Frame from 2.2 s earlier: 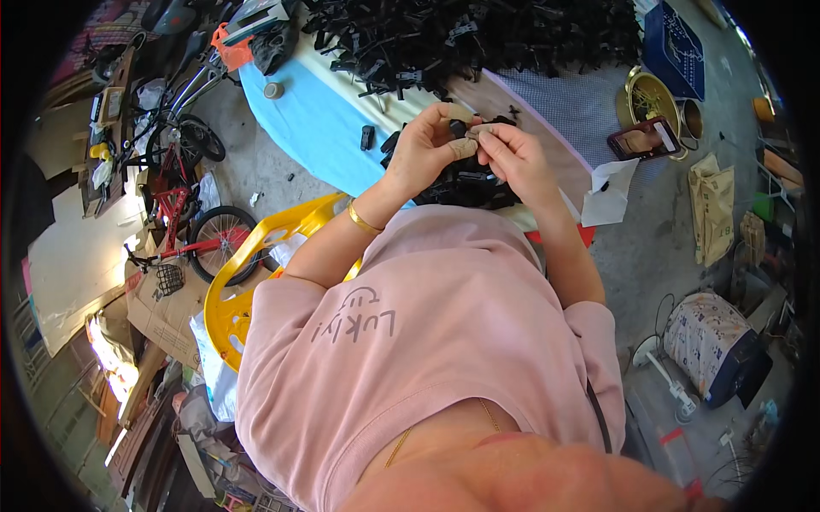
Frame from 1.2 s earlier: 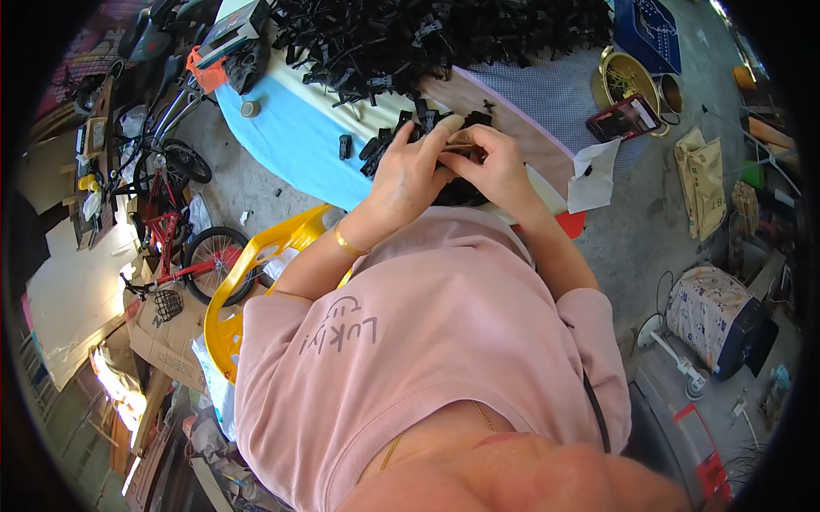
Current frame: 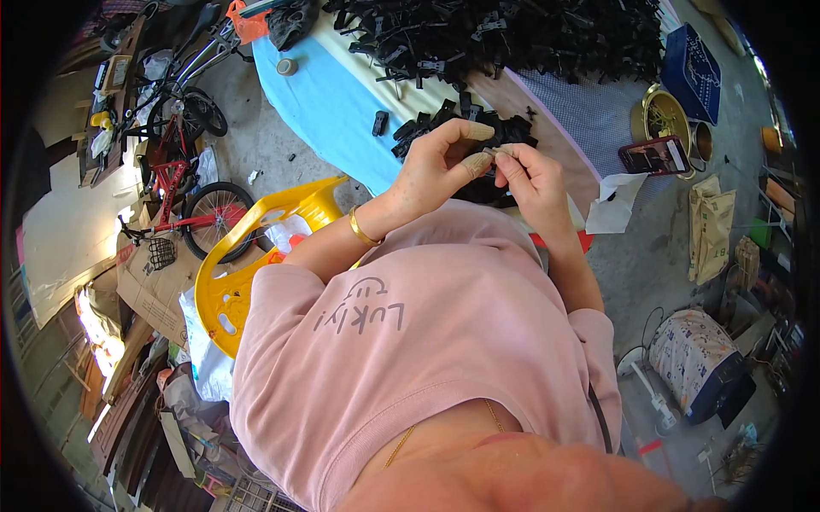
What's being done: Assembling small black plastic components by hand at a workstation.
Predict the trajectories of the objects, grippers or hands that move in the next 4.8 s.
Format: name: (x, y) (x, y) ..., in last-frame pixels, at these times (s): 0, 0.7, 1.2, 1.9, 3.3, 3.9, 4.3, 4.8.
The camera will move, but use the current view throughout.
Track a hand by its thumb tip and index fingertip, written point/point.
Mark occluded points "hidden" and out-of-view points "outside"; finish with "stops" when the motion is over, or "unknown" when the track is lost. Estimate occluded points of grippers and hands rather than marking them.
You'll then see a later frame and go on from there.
small thin metal tool: (491, 151) (453, 77) (480, 113) (475, 169) (501, 164) (483, 152) (480, 151) (471, 144)
small black plastic component: hidden (455, 69) (453, 115) (461, 172) (475, 150) (470, 142) (462, 147) (457, 136)
left hand: (486, 161)/(486, 137) (469, 161)/(469, 130) (421, 103)/(452, 105) (454, 158)/(473, 142) (466, 136)/(483, 123) (476, 161)/(480, 129) (472, 161)/(471, 138) (471, 150)/(460, 123)
right hand: (502, 157)/(495, 160) (452, 83)/(454, 68) (476, 121)/(465, 102) (488, 169)/(475, 149) (492, 167)/(497, 158) (492, 155)/(482, 157) (479, 154)/(471, 162) (479, 144)/(467, 150)

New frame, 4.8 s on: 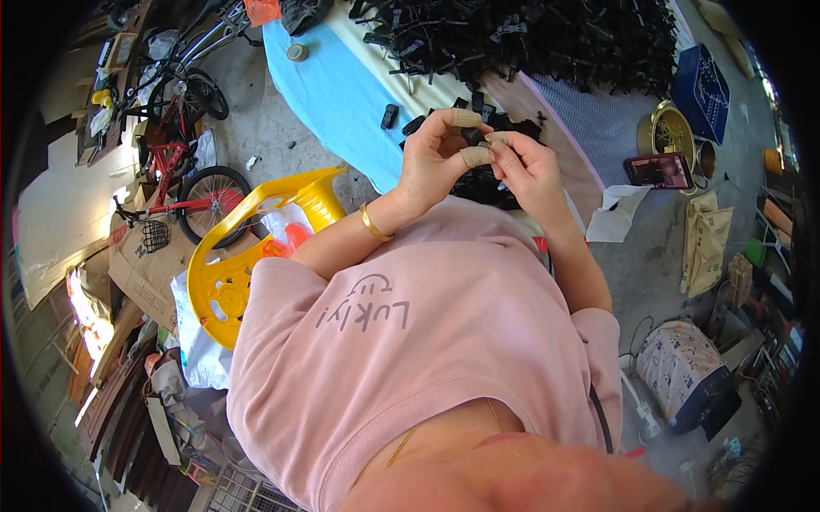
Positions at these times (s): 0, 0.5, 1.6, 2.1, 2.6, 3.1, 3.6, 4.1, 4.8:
small thin metal tool: (486, 145) (489, 149) (462, 69) (471, 81) (483, 99) (500, 126) (517, 137) (534, 149) (497, 145)
small black plastic component: hidden hidden hidden (495, 99) (475, 95) (486, 120) (491, 111) (510, 152) (478, 142)
left hand: (485, 151)/(476, 123) (483, 157)/(482, 136) (465, 131)/(462, 96) (485, 131)/(488, 76) (479, 112)/(476, 78) (487, 136)/(490, 109) (488, 126)/(489, 97) (505, 157)/(522, 129) (489, 155)/(489, 134)
right hand: (494, 145)/(481, 150) (494, 155)/(481, 155) (475, 70)/(474, 66) (489, 108)/(491, 119) (511, 127)/(496, 132) (506, 131)/(499, 136) (502, 136)/(501, 135) (512, 154)/(520, 146) (499, 149)/(488, 155)

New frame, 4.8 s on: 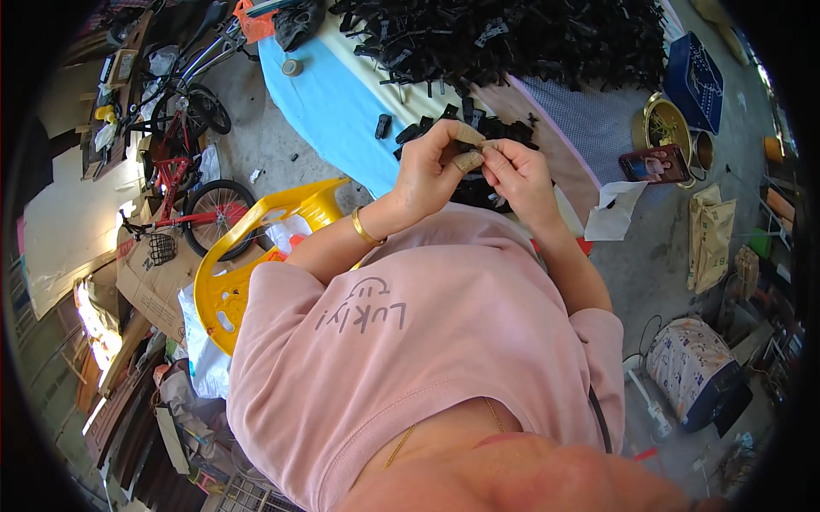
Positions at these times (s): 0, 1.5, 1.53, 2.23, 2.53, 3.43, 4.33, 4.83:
small thin metal tool: (483, 148) (476, 118) (473, 119) (470, 128) (470, 133) (495, 135) (477, 96) (470, 82)
small black plastic component: hidden (459, 111) (460, 112) (467, 119) (457, 129) (474, 145) hidden hidden
left hand: (476, 159)/(475, 138) (462, 129)/(459, 97) (462, 130)/(458, 99) (468, 141)/(463, 117) (464, 139)/(461, 123) (480, 164)/(488, 126) (453, 149)/(455, 129) (448, 152)/(458, 139)
right hand: (485, 152)/(475, 159) (486, 123)/(479, 119) (483, 123)/(476, 121) (478, 130)/(471, 136) (473, 135)/(466, 142) (476, 146)/(486, 131) (471, 123)/(471, 124) (476, 82)/(471, 70)

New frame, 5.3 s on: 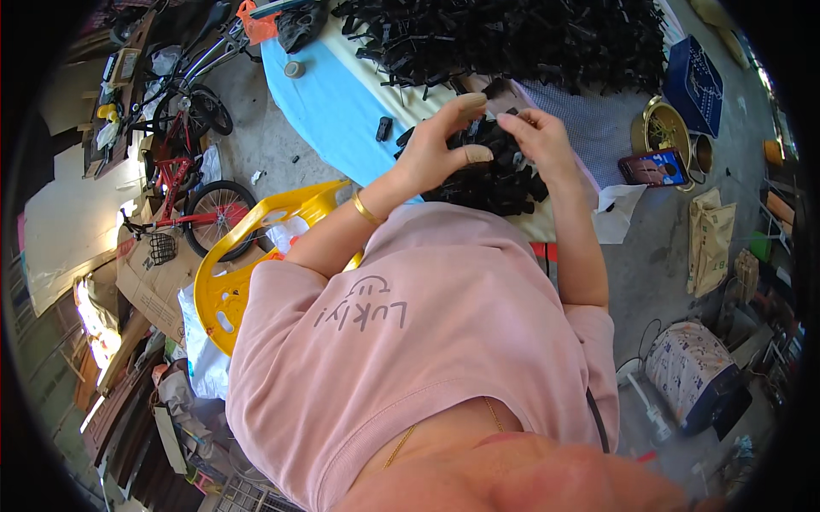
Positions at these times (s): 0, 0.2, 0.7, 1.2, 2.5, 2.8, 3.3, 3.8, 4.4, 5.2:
small thin metal tool: (494, 118) (506, 136) (487, 146) (487, 146) (482, 153) (483, 150) (497, 101) (504, 109) (478, 140) (497, 143)
small black plastic component: (509, 115) (490, 135) (482, 141) (475, 139) (473, 145) (467, 148) hidden hidden hidden hidden
small black plastic component: (497, 87) (497, 87) (497, 87) (497, 87) (497, 87) (497, 87) (492, 94) (488, 104) (468, 131) (478, 152)
left hand: (484, 155)/(484, 107) (487, 166)/(495, 120) (477, 165)/(482, 131) (479, 152)/(478, 132) (481, 164)/(483, 133) (478, 161)/(477, 139) (469, 156)/(474, 134) (488, 153)/(471, 90) (478, 149)/(479, 116) (481, 166)/(486, 114)
right hand: (502, 115)/(509, 127) (487, 141)/(490, 142) (499, 143)/(498, 143) (491, 149)/(488, 152) (491, 157)/(483, 162) (486, 158)/(477, 159) (503, 100)/(496, 86) (489, 118)/(491, 112) (487, 139)/(479, 144) (483, 158)/(491, 144)

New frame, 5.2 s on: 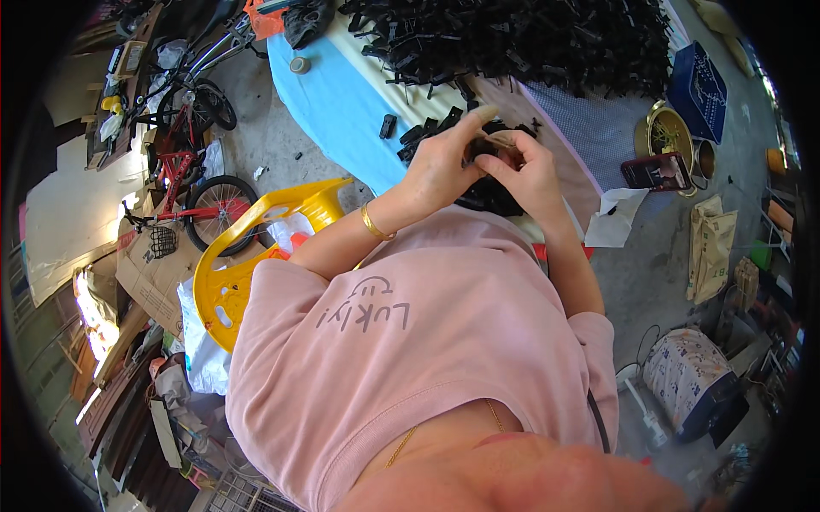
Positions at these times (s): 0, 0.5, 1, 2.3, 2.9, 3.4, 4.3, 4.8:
small thin metal tool: (500, 142) (523, 163) (541, 154) (485, 148) (512, 93) (505, 153) (485, 143) (495, 145)
small black plastic component: (480, 150) (495, 175) (510, 161) (469, 148) hidden hidden hidden hidden
small black plastic component: hidden hidden hidden hidden (500, 86) (486, 154) (474, 136) (456, 128)
left hand: (483, 165)/(489, 113) (473, 204)/(494, 141) (456, 197)/(491, 120) (477, 157)/(481, 134) (459, 118)/(463, 105) (479, 161)/(500, 141) (479, 150)/(479, 130) (453, 119)/(463, 102)
right hand: (486, 157)/(494, 144) (501, 175)/(505, 159) (517, 161)/(522, 147) (492, 149)/(485, 153) (516, 98)/(513, 80) (503, 155)/(500, 128) (495, 145)/(490, 148) (486, 151)/(491, 149)

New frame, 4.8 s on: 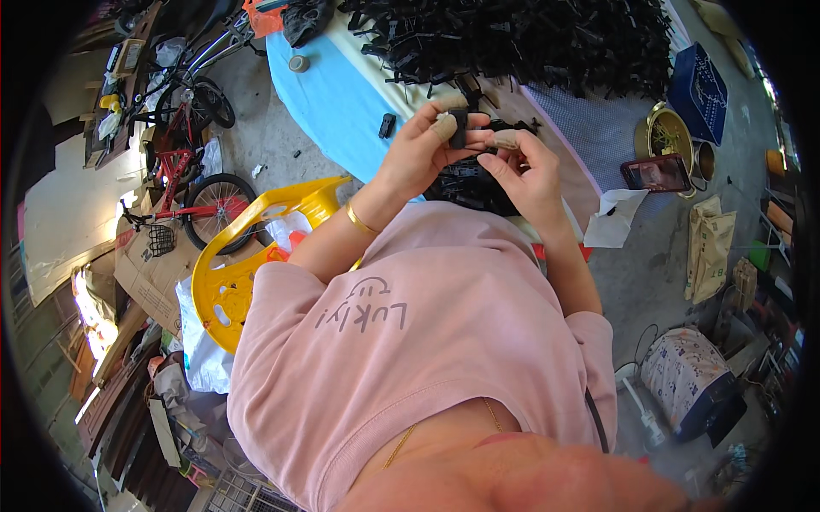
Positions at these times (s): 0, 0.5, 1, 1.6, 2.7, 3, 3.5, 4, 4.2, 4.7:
small thin metal tool: (497, 146) (505, 151) (482, 150) (495, 95) (473, 138) (471, 142) (483, 141) (517, 170) (502, 172) (485, 155)
small black plastic component: (457, 128) (481, 156) (470, 141) hidden hidden hidden hidden hidden hidden hidden
small black plastic component: hidden hidden hidden hidden (468, 129) (464, 134) (465, 136) (491, 187) (485, 178) (470, 150)
left hand: (455, 119)/(465, 102) (483, 175)/(495, 138) (478, 160)/(483, 130) (486, 176)/(492, 138) (486, 154)/(485, 120) (472, 150)/(477, 124) (476, 156)/(475, 115) (467, 215)/(493, 151) (480, 191)/(480, 172) (476, 162)/(475, 141)
right hand: (487, 151)/(493, 149) (481, 159)/(495, 147) (490, 153)/(478, 154) (498, 98)/(504, 90) (484, 133)/(474, 136) (480, 142)/(473, 143) (489, 141)/(484, 139) (498, 186)/(498, 174) (489, 184)/(491, 166) (499, 158)/(494, 158)

